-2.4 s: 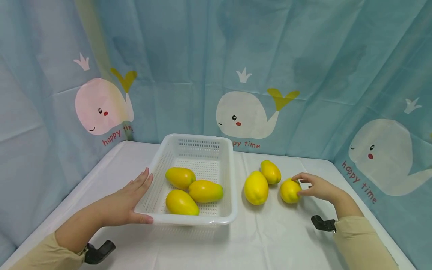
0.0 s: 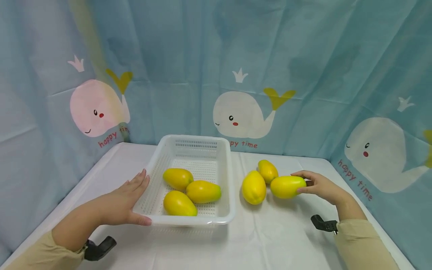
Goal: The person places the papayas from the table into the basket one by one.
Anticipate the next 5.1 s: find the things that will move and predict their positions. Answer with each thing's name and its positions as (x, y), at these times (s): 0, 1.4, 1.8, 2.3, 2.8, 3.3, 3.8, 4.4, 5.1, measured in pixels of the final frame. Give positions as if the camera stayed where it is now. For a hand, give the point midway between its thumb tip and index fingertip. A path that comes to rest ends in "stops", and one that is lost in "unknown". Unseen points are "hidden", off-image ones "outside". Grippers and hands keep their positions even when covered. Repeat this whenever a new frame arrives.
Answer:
small yellow papaya: (288, 187) (231, 146) (217, 146) (202, 155) (202, 158) (204, 169) stops
right hand: (290, 185) (233, 143) (218, 143) (202, 151) (202, 154) (204, 154) (212, 151) (236, 151) (251, 167)

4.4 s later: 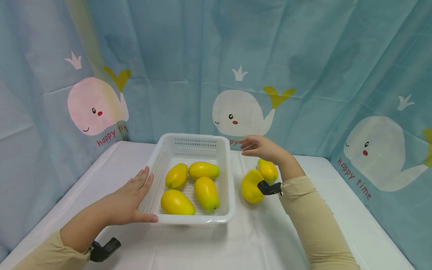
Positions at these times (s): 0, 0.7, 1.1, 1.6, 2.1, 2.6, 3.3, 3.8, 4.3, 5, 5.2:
right hand: (235, 150) (251, 166) (252, 173) (253, 178) (252, 182) (255, 185) (256, 189) (256, 186) (252, 188) stops

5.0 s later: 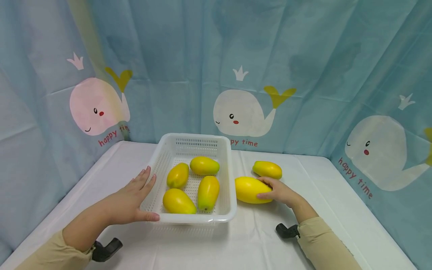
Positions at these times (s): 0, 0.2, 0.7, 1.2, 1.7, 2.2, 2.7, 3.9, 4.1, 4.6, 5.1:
large yellow papaya: (254, 190) (255, 191) (259, 192) (257, 191) (257, 191) (256, 193) (256, 193) (241, 198) (241, 198) (244, 201) (249, 203)
right hand: (253, 189) (254, 189) (261, 191) (264, 188) (265, 188) (266, 189) (266, 190) (251, 183) (242, 180) (244, 187) (255, 197)

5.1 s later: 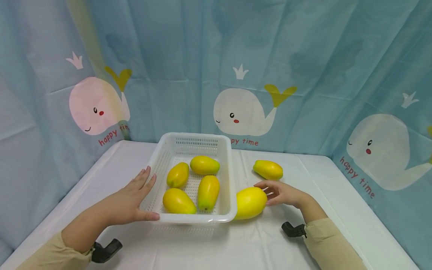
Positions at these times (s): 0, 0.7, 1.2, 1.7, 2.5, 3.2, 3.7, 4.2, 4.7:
large yellow papaya: (249, 203) (250, 203) (249, 204) (254, 203) (266, 185) (253, 160) (228, 154) (207, 156) (202, 169)
right hand: (256, 196) (253, 200) (252, 201) (258, 200) (272, 183) (259, 159) (233, 152) (212, 152) (208, 153)

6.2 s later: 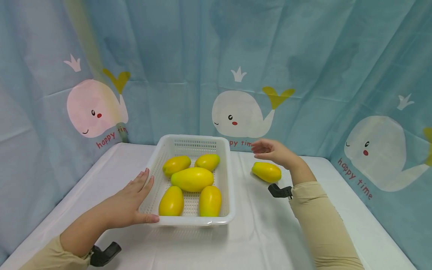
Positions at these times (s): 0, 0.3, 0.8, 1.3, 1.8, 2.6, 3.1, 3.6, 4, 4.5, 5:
medium yellow papaya: (267, 173) (267, 173) (267, 173) (267, 173) (266, 173) (268, 174) (271, 163) (272, 153) (269, 150) (251, 152) (225, 160)
right hand: (249, 153) (261, 159) (272, 164) (270, 169) (266, 173) (268, 173) (272, 163) (273, 154) (270, 150) (252, 153) (225, 160)

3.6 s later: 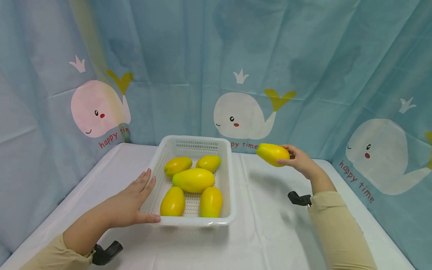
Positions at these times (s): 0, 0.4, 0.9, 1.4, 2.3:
medium yellow papaya: (273, 154) (270, 151) (252, 154) (226, 161) (195, 197)
right hand: (274, 155) (271, 151) (253, 154) (227, 161) unknown

